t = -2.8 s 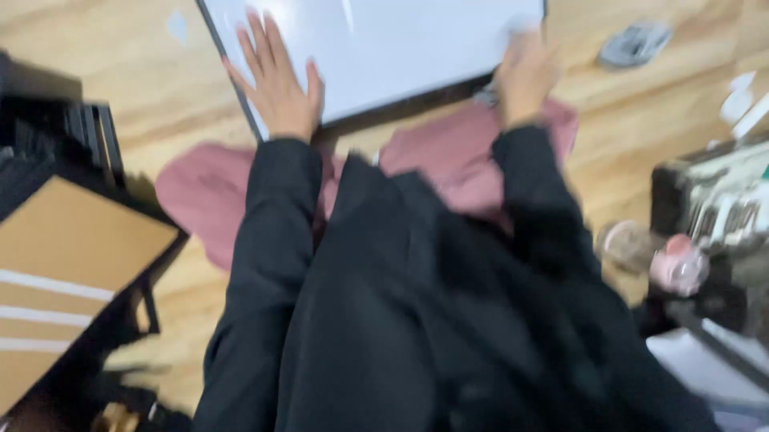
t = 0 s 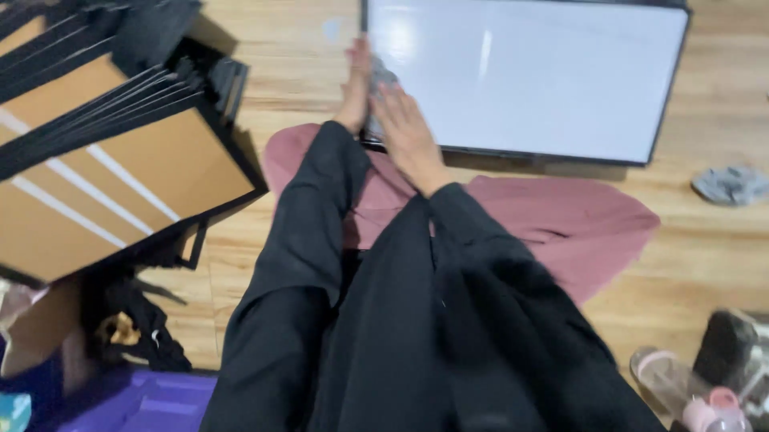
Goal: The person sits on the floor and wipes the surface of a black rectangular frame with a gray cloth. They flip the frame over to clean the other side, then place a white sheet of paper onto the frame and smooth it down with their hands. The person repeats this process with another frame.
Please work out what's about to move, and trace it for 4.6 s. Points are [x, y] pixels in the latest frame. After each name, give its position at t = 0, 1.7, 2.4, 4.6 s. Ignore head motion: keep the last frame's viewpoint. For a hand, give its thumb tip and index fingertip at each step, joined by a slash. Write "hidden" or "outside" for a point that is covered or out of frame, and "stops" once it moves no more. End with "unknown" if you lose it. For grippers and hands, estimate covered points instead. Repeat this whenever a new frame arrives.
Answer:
gray wiping cloth: [380, 90] [580, 167] [621, 185] hidden
black-edged cardboard panel: [108, 198] [523, 79] [506, 73] outside
white paper sheet: hidden outside hidden [559, 60]
left hand: [360, 50]/[364, 33] [595, 53]/[632, 6] [409, 58]/[380, 12] outside
right hand: [384, 131]/[373, 100] [595, 156]/[600, 156] [675, 157]/[662, 169] outside

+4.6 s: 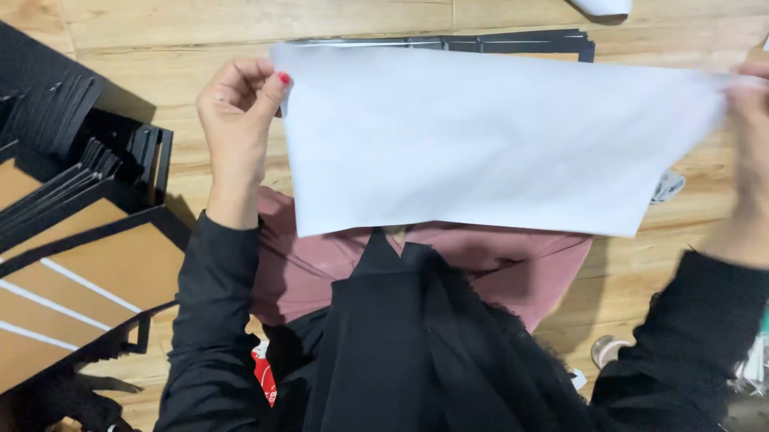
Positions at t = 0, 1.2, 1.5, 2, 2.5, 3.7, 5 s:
white paper sheet: [481, 142] [450, 120] [450, 124] [441, 115] [448, 123] [439, 126] [447, 130]
left hand: [284, 73]/[275, 72] [300, 82]/[294, 88] [299, 85]/[296, 88] [295, 77]/[291, 86] [299, 78]/[294, 89] [292, 86]/[283, 85] [312, 134]/[283, 112]
right hand: [732, 85]/[740, 69] [596, 63]/[610, 68] [598, 64]/[613, 71] [589, 53]/[592, 58] [591, 55]/[597, 67] [597, 78]/[606, 61] [593, 143]/[627, 140]

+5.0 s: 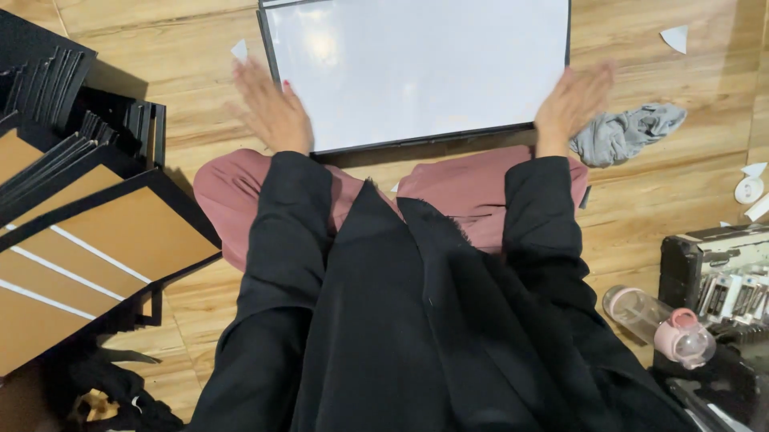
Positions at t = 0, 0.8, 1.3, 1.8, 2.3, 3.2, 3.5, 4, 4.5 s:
gray wiping cloth: [607, 138] [607, 138] [607, 138] [607, 138] [607, 138] [550, 84] [447, 26] [403, 107] [375, 55]
left hand: [280, 83]/[248, 60] [386, 46]/outside [430, 156]/[400, 102] [391, 137]/[372, 93] [419, 80]/[404, 39] [381, 79]/[370, 38] [348, 53]/[325, 16] [344, 47]/[321, 13] [340, 58]/[317, 21]
right hand: [574, 71]/[610, 65] [415, 151]/[390, 104] [411, 104]/[413, 43] [397, 114]/[410, 49] [442, 101]/[451, 66] [562, 66]/[580, 55] [403, 27]/[374, 10] [393, 81]/[383, 79] [369, 6]/[370, 11]

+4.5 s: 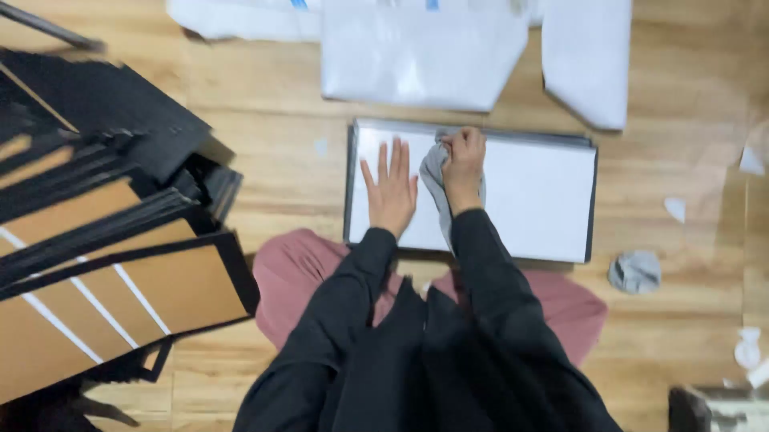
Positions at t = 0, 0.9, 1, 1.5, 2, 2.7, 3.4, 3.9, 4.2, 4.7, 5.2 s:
gray wiping cloth: [442, 174] [430, 266] [430, 276] [447, 242] [449, 268] [470, 269] [489, 235] [503, 209] [503, 248] [534, 225] [557, 188]
left hand: [418, 174]/[407, 144] [366, 155]/[356, 131] [349, 153]/[335, 136] [339, 156]/[340, 153] [373, 161]/[349, 149] [372, 159]/[348, 148] [416, 181]/[408, 150] [415, 182]/[409, 149] stops
right hand: [447, 140]/[447, 144] [430, 258]/[424, 262] [423, 274]/[415, 275] [459, 224]/[454, 222] [441, 262]/[440, 256] [445, 286]/[439, 273] unknown

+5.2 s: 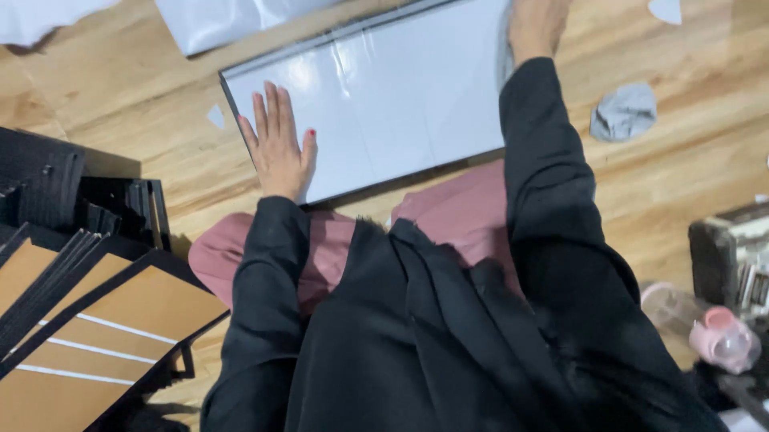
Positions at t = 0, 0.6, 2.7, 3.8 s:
gray wiping cloth: [507, 50] [647, 136] [498, 99] [274, 239]
left hand: [312, 128]/[281, 91] [162, 172]/[158, 149] [182, 194]/[228, 156] [178, 195]/[236, 150]
right hand: outside/[525, 3] [620, 38]/[619, 30] [517, 74]/[521, 61] [285, 244]/[266, 239]

